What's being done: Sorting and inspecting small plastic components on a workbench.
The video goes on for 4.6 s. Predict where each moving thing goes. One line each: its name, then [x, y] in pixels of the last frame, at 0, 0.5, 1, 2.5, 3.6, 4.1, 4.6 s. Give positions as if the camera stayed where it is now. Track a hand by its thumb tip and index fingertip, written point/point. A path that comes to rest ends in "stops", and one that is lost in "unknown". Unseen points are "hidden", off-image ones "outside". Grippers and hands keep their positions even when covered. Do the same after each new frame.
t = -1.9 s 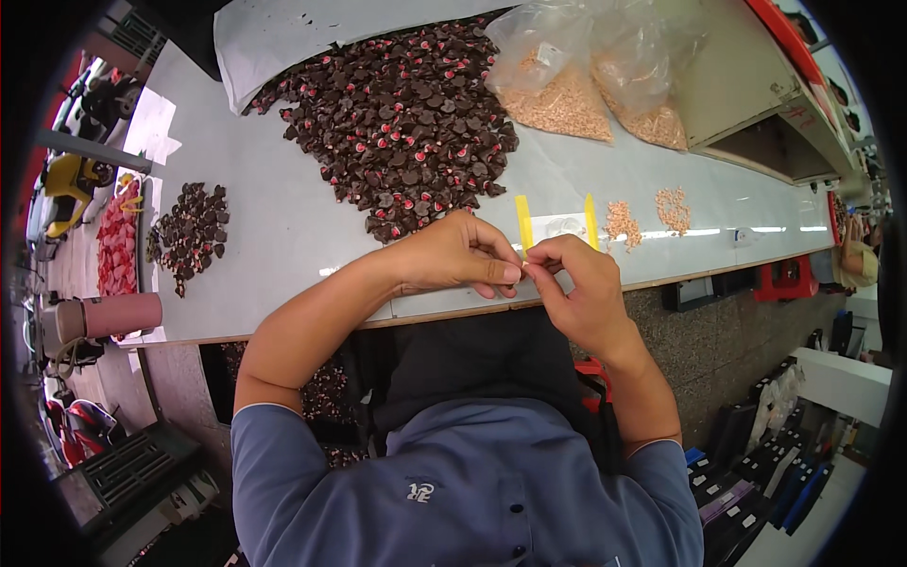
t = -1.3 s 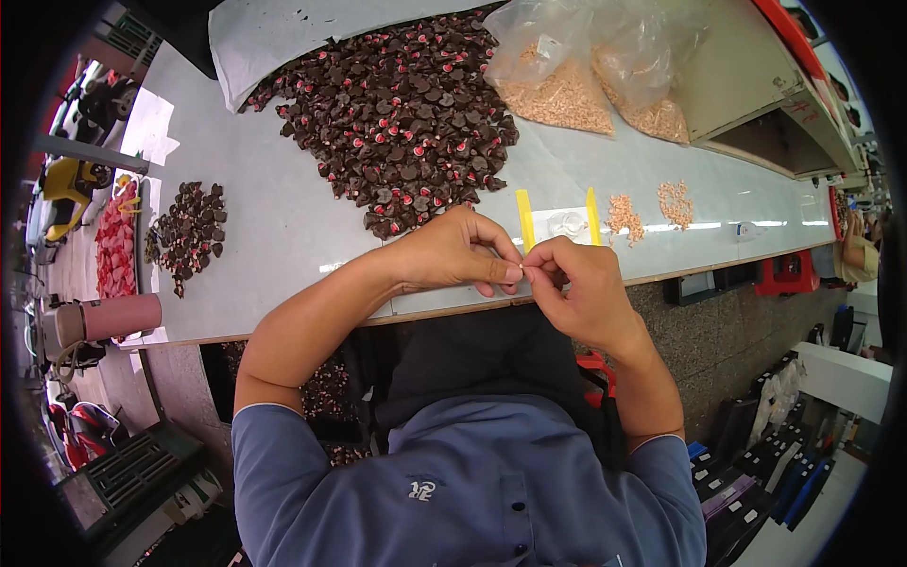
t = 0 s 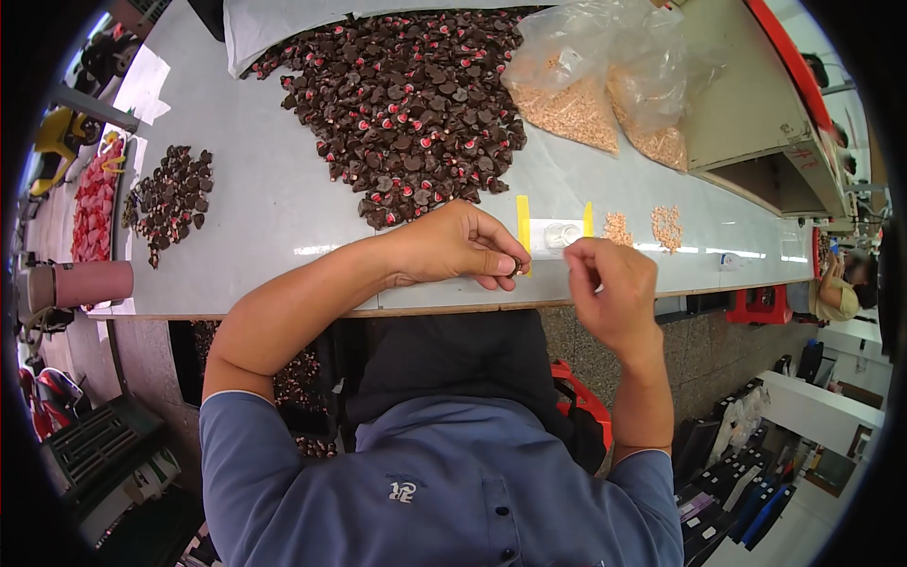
dark brown plastic piece: [519, 266] [516, 267] [502, 285] hidden hidden hidden hidden
dark brown plastic piece: hidden hidden hidden hidden [459, 246] [503, 280] [522, 282]
tiny peach plastic part: [563, 251] [520, 263] [503, 290] hidden hidden hidden hidden
left hand: [514, 266]/[523, 261] [512, 266]/[521, 259] [502, 282]/[511, 279] [332, 183]/[327, 160] [452, 241]/[462, 226] [504, 290]/[511, 280] [522, 284]/[519, 282]
right hand: [575, 254]/[577, 252] [531, 267]/[536, 262] [517, 275]/[535, 263] [657, 240]/[657, 242] [612, 267]/[615, 262] [604, 268]/[610, 265] [531, 281]/[538, 277]

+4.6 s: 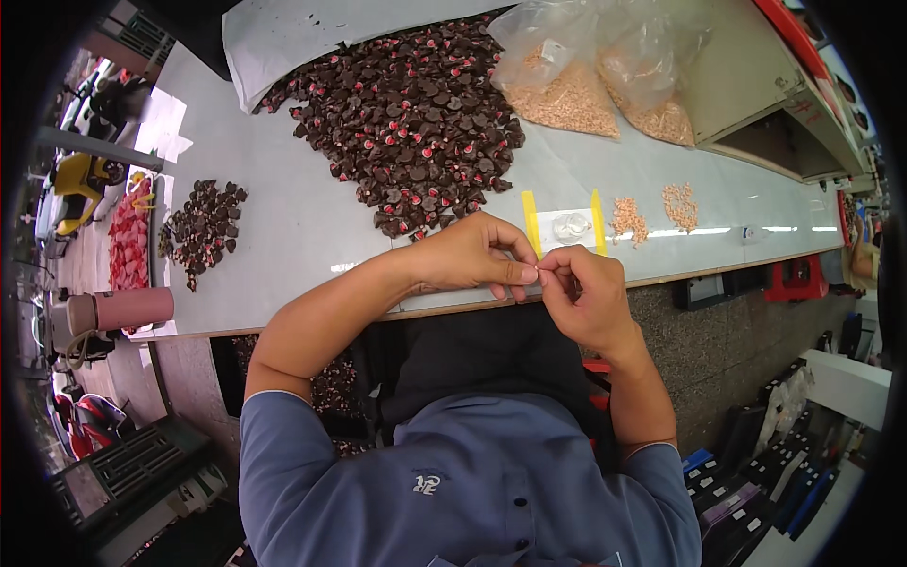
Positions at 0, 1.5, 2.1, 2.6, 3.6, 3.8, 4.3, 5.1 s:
dark brown plastic piece: [536, 275] [539, 255] [534, 253] [533, 259] [527, 268] [524, 277] [536, 268] [539, 268]
tiny peach plastic part: [539, 266] [576, 238] [542, 253] [538, 260] [533, 271] hidden hidden hidden
tiny peach plastic part: hidden hidden hidden hidden [643, 241] [547, 263] [549, 258] [576, 242]
left hand: [535, 276]/[534, 275] [535, 262]/[545, 253] [532, 257]/[538, 251] [532, 262]/[539, 252] [526, 273]/[535, 262] [524, 275]/[526, 272] [536, 267]/[532, 268] [537, 269]/[540, 267]
right hand: [544, 273]/[550, 268] [591, 240]/[592, 238] [557, 254]/[559, 252] [598, 248]/[599, 239] [650, 246]/[655, 243] [559, 266]/[565, 254] [559, 265]/[561, 252] [588, 245]/[591, 243]

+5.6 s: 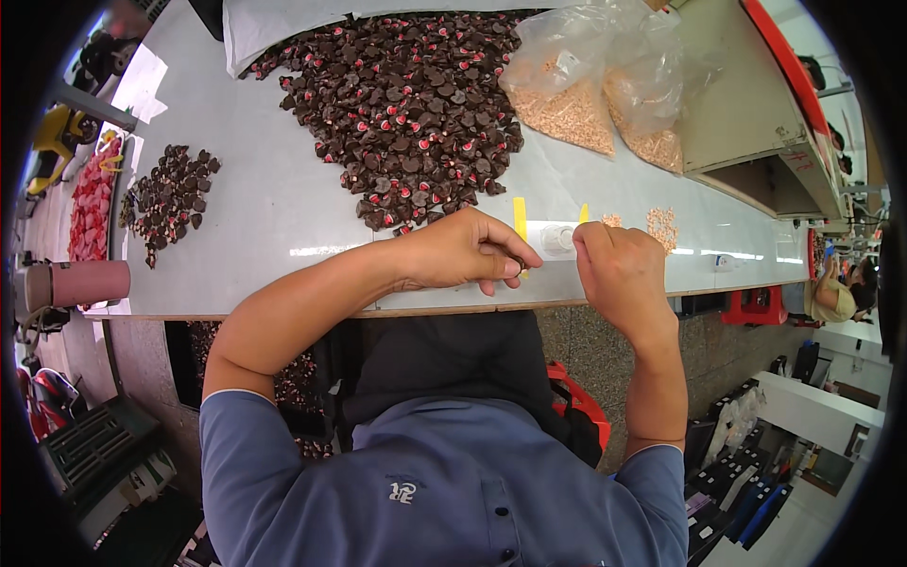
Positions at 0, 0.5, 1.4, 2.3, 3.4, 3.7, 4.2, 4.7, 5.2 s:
dark brown plastic piece: hidden hidden hidden hidden hidden [347, 255] [506, 273] [521, 289] [521, 280]
tiny peach plastic part: [550, 258] [535, 261] [517, 263] hidden hidden hidden hidden hidden hidden
left hand: [520, 272]/[534, 265] [522, 262]/[530, 255] [510, 265]/[517, 260] [262, 189]/[255, 163] [375, 253]/[371, 239] [359, 263]/[364, 244] [504, 290]/[511, 276] [517, 290]/[520, 287] [519, 281]/[518, 280]
right hand: [583, 243]/[588, 243] [550, 264]/[554, 263] [602, 235]/[609, 233] [662, 242]/[665, 239] [676, 253]/[675, 246] [627, 255]/[629, 252] [598, 256]/[604, 254] [541, 282]/[547, 274] [538, 277]/[542, 265]

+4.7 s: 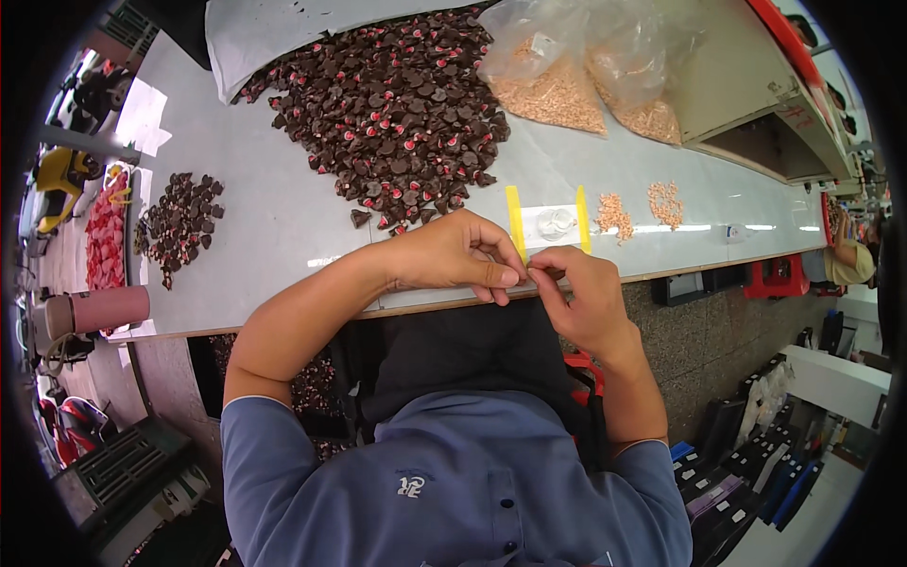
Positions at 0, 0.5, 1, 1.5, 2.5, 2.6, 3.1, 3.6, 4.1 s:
dark brown plastic piece: [520, 278] [520, 269] [521, 263] [514, 276] [525, 258] [524, 258] [522, 253] [517, 252] [513, 252]
left hand: [515, 279]/[519, 276] [517, 270]/[518, 270] [517, 263]/[516, 264] [514, 272]/[513, 274] [518, 263]/[526, 256] [518, 262]/[526, 255] [515, 257]/[526, 246] unknown
right hand: [540, 270]/[544, 260] [536, 265]/[536, 252] [529, 269]/[532, 246] [530, 274]/[532, 268] [585, 228]/[588, 226] [585, 228]/[588, 226] [556, 251]/[554, 246] [538, 253]/[537, 250] [581, 244]/[582, 236]

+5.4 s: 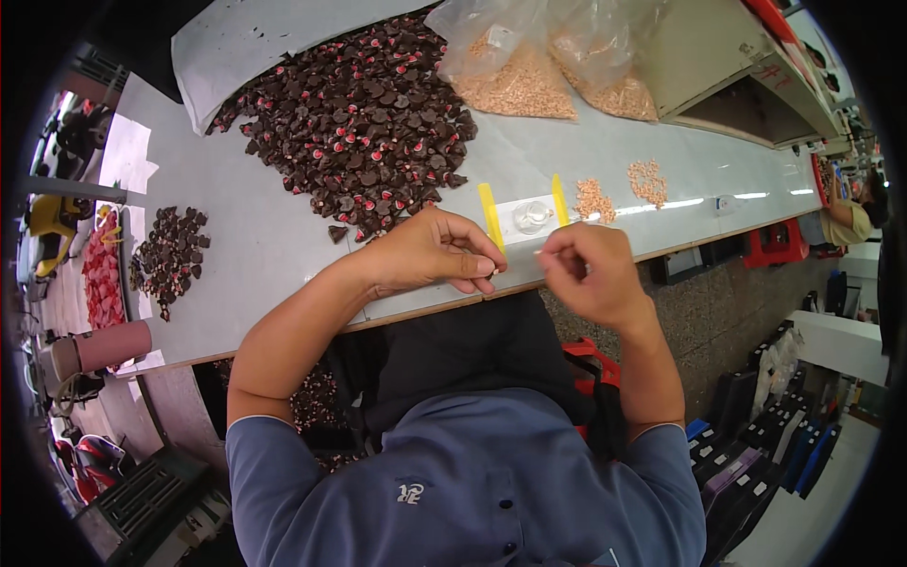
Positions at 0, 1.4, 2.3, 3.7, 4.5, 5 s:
small white glue bottle: [724, 204] [724, 204] [724, 204] [726, 221] [689, 203] [591, 224]
dark brown plastic piece: [493, 269] [505, 264] [503, 258] [402, 189] hidden hidden
tiny peach plastic part: [539, 252] hidden [505, 253] hidden hidden hidden
left hand: [494, 265]/[500, 259] [499, 264]/[509, 259] [498, 255]/[507, 249] [393, 199]/[392, 170] [212, 238]/[194, 221] [257, 236]/[234, 211]
right hand: [557, 247]/[565, 245] [561, 218]/[564, 216] [520, 252]/[520, 250] [713, 215]/[733, 223] [680, 210]/[689, 191] [597, 230]/[598, 207]

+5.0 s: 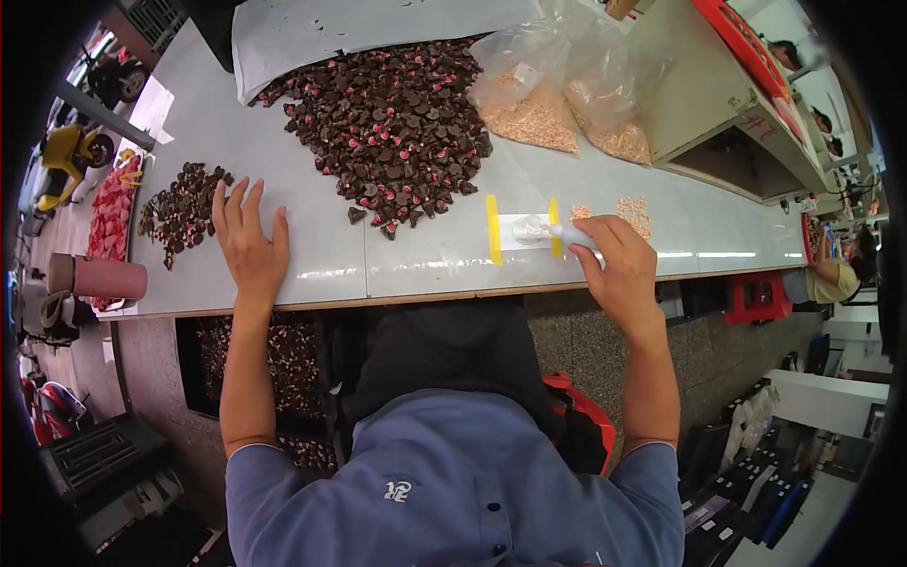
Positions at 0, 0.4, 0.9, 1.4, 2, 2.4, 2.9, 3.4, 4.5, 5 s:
small white glue bottle: [575, 235] [563, 229] [570, 230] [611, 230] [697, 253] [689, 242] stops
dark brown plastic piece: hidden hidden hidden hidden [397, 246] [416, 254] [471, 246] [478, 274] stops
left hand: [275, 208]/[260, 179] [273, 209]/[257, 180] [274, 209]/[257, 180] [273, 214]/[262, 188] [384, 254]/[397, 239] [406, 259]/[418, 246] [466, 245]/[477, 244] [475, 273]/[478, 273] [477, 273]/[476, 274] [477, 274]/[485, 270]
right hand: [581, 246]/[584, 224] [585, 239]/[579, 217] [581, 240]/[582, 219] [605, 242]/[611, 220] [685, 241]/[701, 245] [600, 255]/[602, 251] [594, 253]/[598, 250] [496, 273]/[505, 271] [492, 273]/[495, 271] [531, 253]/[532, 250]

